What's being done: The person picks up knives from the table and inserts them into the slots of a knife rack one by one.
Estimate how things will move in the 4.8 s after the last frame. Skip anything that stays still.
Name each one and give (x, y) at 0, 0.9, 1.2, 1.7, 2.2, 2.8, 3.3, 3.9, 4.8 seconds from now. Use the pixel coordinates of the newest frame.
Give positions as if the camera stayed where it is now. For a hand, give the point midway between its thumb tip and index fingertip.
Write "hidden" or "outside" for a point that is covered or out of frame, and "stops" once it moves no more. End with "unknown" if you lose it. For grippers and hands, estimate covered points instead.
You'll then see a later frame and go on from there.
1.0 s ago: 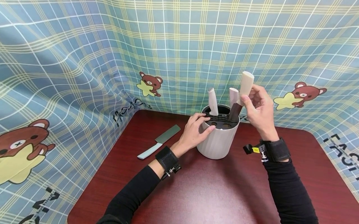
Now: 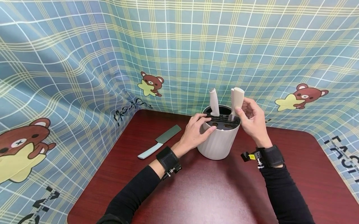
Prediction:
right hand: (238, 103) (237, 110) (237, 110) (237, 110) (241, 107) (246, 105) (237, 115) (214, 138) (199, 157)

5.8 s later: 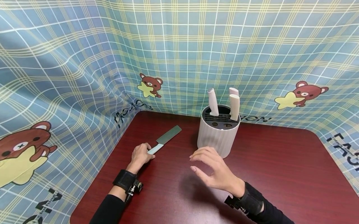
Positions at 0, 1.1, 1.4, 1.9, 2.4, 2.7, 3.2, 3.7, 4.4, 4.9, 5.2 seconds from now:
cleaver with light blue handle: (161, 144) (162, 141) (164, 139) (166, 134) (168, 131) (168, 129) (169, 127) (170, 125) (169, 124) (173, 124) (175, 125)
left hand: (152, 154) (155, 147) (157, 143) (161, 135) (162, 129) (162, 126) (163, 122) (166, 119) (166, 115) (172, 113) (174, 113)
right hand: (191, 166) (192, 164) (193, 162) (196, 160) (197, 158) (197, 158) (197, 158) (198, 157) (201, 153) (205, 147) (207, 143)

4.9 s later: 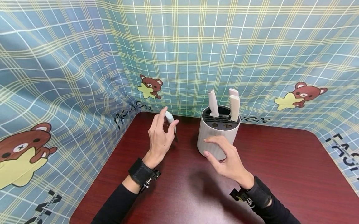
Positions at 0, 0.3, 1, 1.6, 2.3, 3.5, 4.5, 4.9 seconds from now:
cleaver with light blue handle: (173, 124) (176, 125) (185, 129) (192, 133) (197, 136) (201, 140) (223, 133) (230, 125)
left hand: (172, 114) (175, 114) (188, 119) (195, 124) (201, 128) (207, 133) (195, 120) (196, 119)
right hand: (206, 147) (208, 144) (203, 139) (197, 140) (198, 140) (203, 142) (225, 125) (234, 115)

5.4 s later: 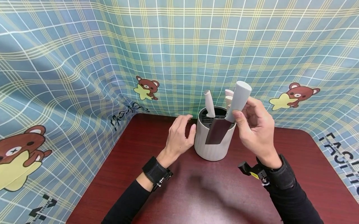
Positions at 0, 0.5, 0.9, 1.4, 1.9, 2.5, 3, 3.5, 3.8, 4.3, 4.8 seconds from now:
cleaver with light blue handle: (231, 116) (235, 105) (234, 97) (232, 92) (229, 92) (226, 93) (223, 96) (221, 99) (219, 101) (217, 105) (216, 107)
left hand: (194, 121) (198, 123) (201, 123) (206, 124) stops
right hand: (236, 104) (242, 91) (240, 84) (237, 79) (234, 79) (230, 80) (226, 84) (223, 88) (221, 89) (219, 94) (218, 98)

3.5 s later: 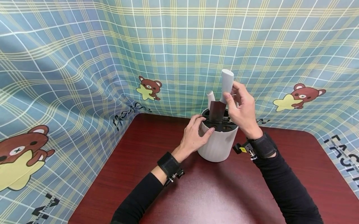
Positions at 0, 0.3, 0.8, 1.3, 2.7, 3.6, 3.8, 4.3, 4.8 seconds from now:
cleaver with light blue handle: (224, 100) (222, 102) (220, 105) (219, 108) (218, 114) (217, 116) stops
right hand: (226, 88) (224, 89) (222, 94) (221, 99) (219, 106) (218, 109) stops

